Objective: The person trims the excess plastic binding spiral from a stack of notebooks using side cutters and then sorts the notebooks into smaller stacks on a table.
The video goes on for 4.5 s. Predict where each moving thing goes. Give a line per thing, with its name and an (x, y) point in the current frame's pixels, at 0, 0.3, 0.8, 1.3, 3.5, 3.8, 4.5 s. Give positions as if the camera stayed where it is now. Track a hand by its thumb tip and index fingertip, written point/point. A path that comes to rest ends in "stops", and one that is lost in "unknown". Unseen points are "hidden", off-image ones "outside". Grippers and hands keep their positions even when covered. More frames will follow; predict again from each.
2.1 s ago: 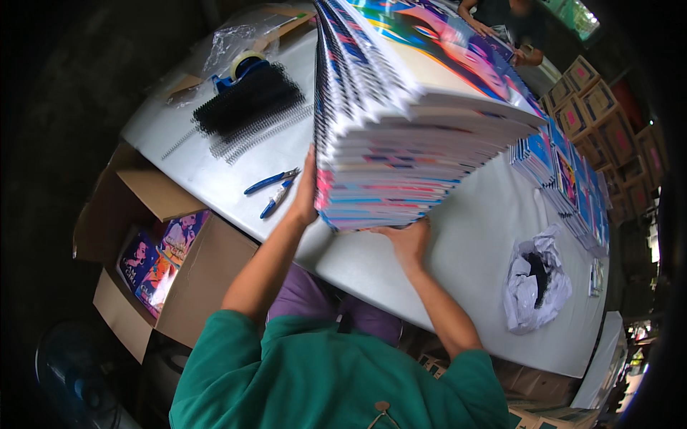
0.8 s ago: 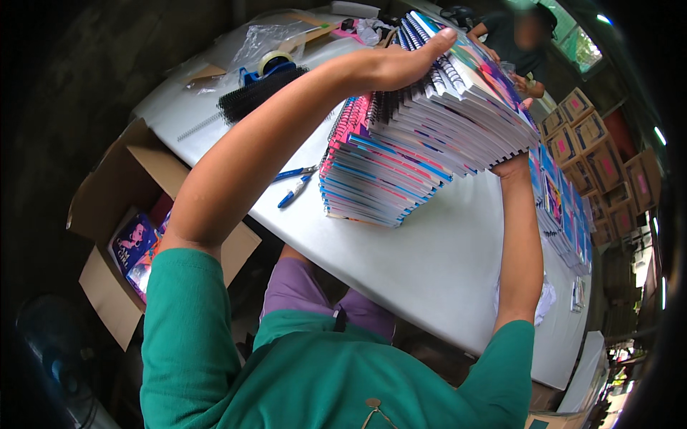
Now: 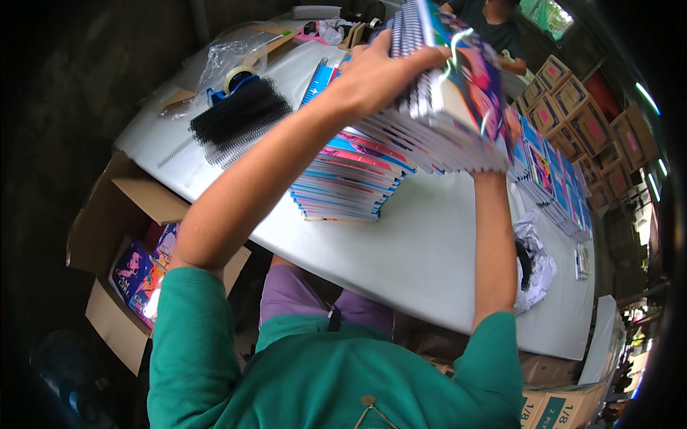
stack of multicolored spiral notebooks: (445, 99) (530, 191) (492, 256) (481, 247) (473, 252) (477, 262) (476, 261)
left hand: (439, 62)/(396, 45) (495, 248)/(488, 109) (420, 290)/(439, 207) (393, 295)/(412, 250) (509, 302)/(498, 256) (480, 267)/(461, 235) (457, 245)/(443, 224)
right hand: (508, 112)/(478, 89) (533, 251)/(522, 212) (480, 306)/(488, 268) (454, 311)/(473, 270) unknown

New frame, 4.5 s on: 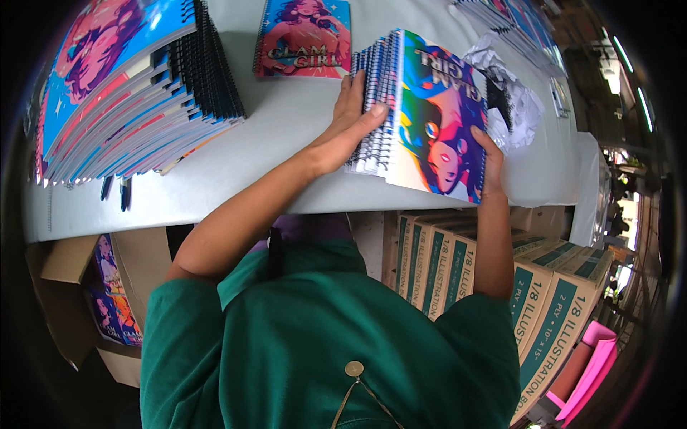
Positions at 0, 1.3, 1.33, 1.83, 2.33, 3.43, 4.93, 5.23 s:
stack of pink and blue spiral notebooks: (134, 97) (134, 97) (134, 97) (134, 97) (158, 70) (144, 103) (171, 70) (220, 48)
stack of multicolored spiral notebooks: (424, 118) (404, 83) (403, 78) (386, 14) (383, 9) outside outside outside
single pink and blue Glam Girl notebook: (304, 39) hidden hidden (106, 37) (128, 30) (106, 92) (142, 49) (216, 31)
right hand: (472, 126)/(454, 114) (398, 137)/(409, 123) (396, 132)/(407, 118) (380, 77)/(413, 65) (263, 65)/(236, 55) (366, 64)/(378, 45) (299, 49)/(254, 48) (329, 26)/(329, 24)

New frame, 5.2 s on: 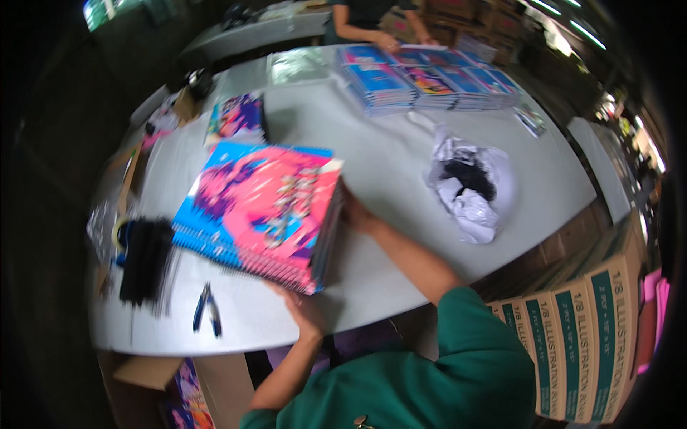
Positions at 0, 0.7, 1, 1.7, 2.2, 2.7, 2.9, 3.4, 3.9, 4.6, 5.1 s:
stack of pink and blue spiral notebooks: (268, 220) (253, 228) (244, 274) stops
single pink and blue Glam Girl notebook: (263, 209) (250, 200) stops
blue-handled side cutters: (207, 308) (207, 308) (213, 298) (244, 301) (230, 290) (212, 317) (215, 319) (280, 313) (269, 310) stops
left hand: (277, 291)/(273, 270) (293, 256)/(235, 223) (226, 302)/(201, 298) (232, 292)/(258, 278) (219, 281)/(242, 267) (210, 316)/(218, 299) (215, 318)/(225, 301) (269, 307)/(291, 298) (257, 302)/(278, 296) (258, 299)/(286, 295) (257, 297)/(288, 294)
right hand: (335, 185)/(335, 180) (342, 116)/(325, 127) (177, 205)/(165, 163) (209, 231)/(210, 216) (205, 244)/(201, 217) (248, 263)/(238, 250) (250, 271)/(241, 264) (254, 278)/(249, 276) (254, 274)/(255, 268) (246, 266)/(244, 264) (252, 268)/(251, 264)

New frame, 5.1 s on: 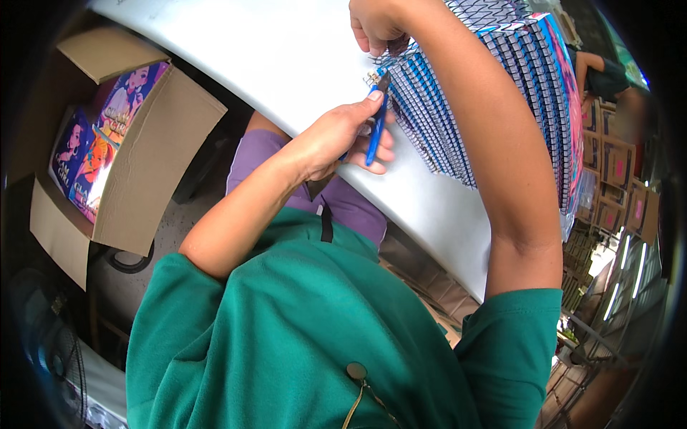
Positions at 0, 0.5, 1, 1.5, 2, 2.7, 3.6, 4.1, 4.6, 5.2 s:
blue-handled side cutters: (377, 113) (379, 111) (386, 99) (385, 103) (391, 108) (390, 100) (405, 94) (408, 86) (419, 84) (406, 82)
bunch of black spiral offcuts: (393, 47) (391, 41) (405, 39) (404, 40) (400, 39) (399, 35) (419, 23) (417, 19) (433, 18) (431, 14)
left hand: (374, 88)/(392, 122) (378, 86)/(398, 120) (382, 70)/(403, 105) (382, 73)/(399, 109) (385, 77)/(412, 119) (386, 70)/(411, 113) (405, 64)/(425, 109) (407, 56)/(429, 101) (418, 53)/(437, 100) (408, 47)/(432, 97)
right hand: (377, 57)/(376, 53) (388, 51)/(396, 46) (387, 52)/(394, 47) (387, 52)/(395, 46) (383, 54)/(394, 47) (390, 49)/(394, 42) (403, 33)/(395, 28) (411, 28)/(396, 25) (420, 23)/(399, 20) (429, 15)/(400, 16)

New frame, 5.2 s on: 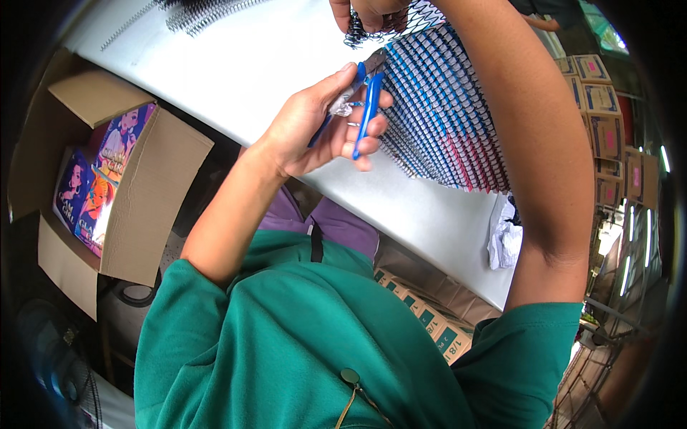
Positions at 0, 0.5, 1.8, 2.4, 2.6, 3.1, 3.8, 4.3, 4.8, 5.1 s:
blue-handled side cutters: (361, 97) (357, 95) (364, 104) (351, 103) (352, 97) (344, 119) (349, 122) (337, 106) (342, 122) (349, 125)
bunch of black spiral offcuts: (378, 27) (382, 30) (371, 34) (371, 37) (370, 36) (368, 38) (365, 42) stops
left hand: (356, 63)/(389, 105) (356, 74)/(375, 108) (342, 80)/(395, 102) (354, 81)/(362, 114) (351, 85)/(358, 106) (334, 89)/(364, 117) (324, 98)/(387, 117) (352, 105)/(337, 116) (320, 96)/(369, 128) (323, 102)/(382, 122)
right hand: (376, 28)/(350, 34) (367, 23)/(354, 27) (374, 26)/(366, 25) (377, 27)/(373, 28) (375, 26)/(373, 25) (379, 28)/(377, 26) (377, 26)/(377, 18) (378, 25)/(375, 21) (377, 27)/(370, 24) (377, 25)/(368, 25)

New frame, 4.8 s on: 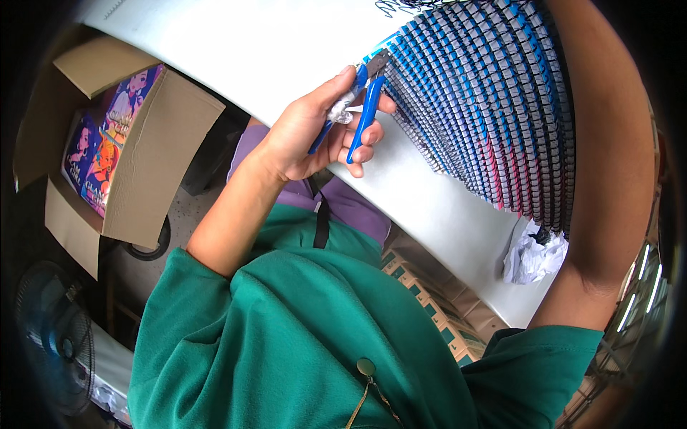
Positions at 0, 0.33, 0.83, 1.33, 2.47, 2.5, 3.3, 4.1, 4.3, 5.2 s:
blue-handled side cutters: (361, 99) (369, 103) (363, 87) (353, 96) (360, 88) (359, 87) (349, 99) (358, 86) (344, 105) (332, 102)
left hand: (336, 65)/(394, 109) (341, 72)/(411, 104) (380, 94)/(352, 108) (348, 59)/(376, 107) (366, 91)/(346, 109) (366, 91)/(343, 107) (347, 74)/(357, 115) (363, 90)/(340, 105) (358, 77)/(352, 109) (354, 75)/(340, 104)

